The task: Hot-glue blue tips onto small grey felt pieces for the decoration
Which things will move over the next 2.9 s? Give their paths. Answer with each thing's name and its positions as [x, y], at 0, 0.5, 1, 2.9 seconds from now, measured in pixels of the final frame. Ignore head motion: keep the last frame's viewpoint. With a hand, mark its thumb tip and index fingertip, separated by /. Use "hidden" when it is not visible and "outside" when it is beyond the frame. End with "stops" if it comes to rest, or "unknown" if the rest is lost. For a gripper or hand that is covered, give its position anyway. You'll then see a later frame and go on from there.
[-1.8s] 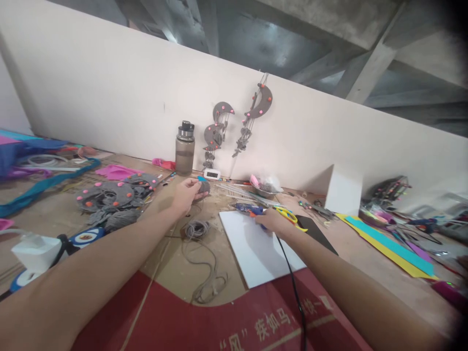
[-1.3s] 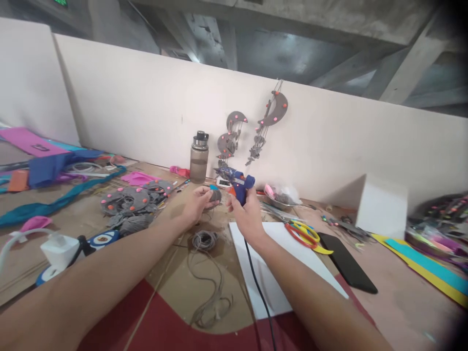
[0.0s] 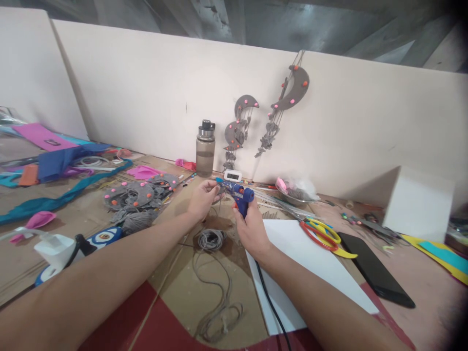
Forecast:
blue hot glue gun: [241, 195] [243, 194] [244, 195] [289, 200]
right hand: [236, 208]/[237, 196] [238, 207]/[241, 195] [239, 206]/[242, 193] [288, 212]/[291, 215]

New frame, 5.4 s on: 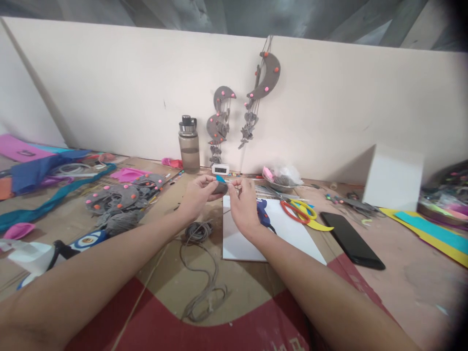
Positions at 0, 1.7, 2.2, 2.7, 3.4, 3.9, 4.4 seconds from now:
small grey felt piece with blue tip: [220, 186] [221, 192] stops
left hand: [222, 182]/[218, 183] [223, 188]/[221, 191] [224, 191]/[220, 192] [225, 191]/[224, 192] [224, 192]/[221, 193] stops

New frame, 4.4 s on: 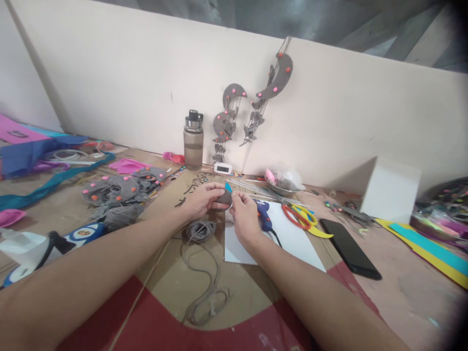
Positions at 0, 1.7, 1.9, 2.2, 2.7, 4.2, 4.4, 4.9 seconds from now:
small grey felt piece with blue tip: [226, 195] [227, 196] [226, 195] [228, 192] [229, 193] [224, 188] [216, 185] [210, 183]
left hand: [227, 192]/[225, 191] [229, 192]/[222, 190] [229, 193]/[224, 190] [232, 201]/[228, 191] [235, 202]/[227, 192] [223, 185]/[221, 187] [215, 179]/[213, 183] [210, 176]/[206, 180]

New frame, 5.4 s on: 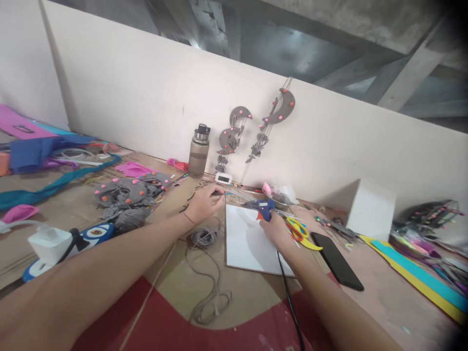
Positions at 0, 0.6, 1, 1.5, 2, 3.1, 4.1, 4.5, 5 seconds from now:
blue hot glue gun: [252, 210] [246, 198] [242, 201] stops
left hand: [221, 199]/[222, 194] [217, 185]/[213, 188] [220, 186]/[214, 189] [222, 188]/[217, 189] [222, 189]/[217, 189] [216, 190]/[217, 186] stops

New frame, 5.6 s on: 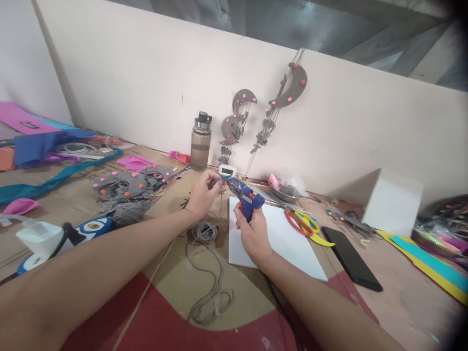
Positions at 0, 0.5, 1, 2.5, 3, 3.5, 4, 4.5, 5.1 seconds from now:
blue hot glue gun: [246, 196] [249, 195] [250, 194] [266, 213] stops
small grey felt piece with blue tip: [221, 180] [221, 180] [222, 182] [229, 187] [233, 188] stops
left hand: [223, 182]/[219, 180] [221, 178]/[216, 179] [222, 180]/[217, 179] [227, 192]/[231, 186] [230, 190]/[230, 185] [234, 192]/[233, 188] [233, 190]/[231, 189] [229, 188]/[225, 187] [231, 189]/[227, 188]

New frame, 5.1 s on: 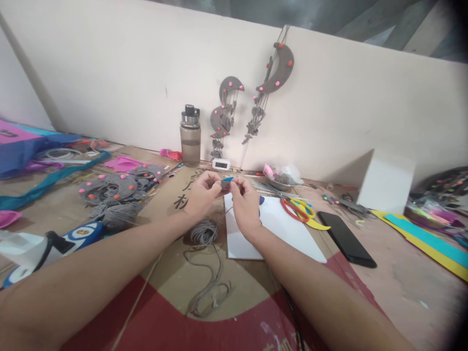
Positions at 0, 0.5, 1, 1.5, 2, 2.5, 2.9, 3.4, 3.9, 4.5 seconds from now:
right hand: [233, 183]/[231, 182] [232, 185]/[229, 188] [229, 190]/[227, 192] stops

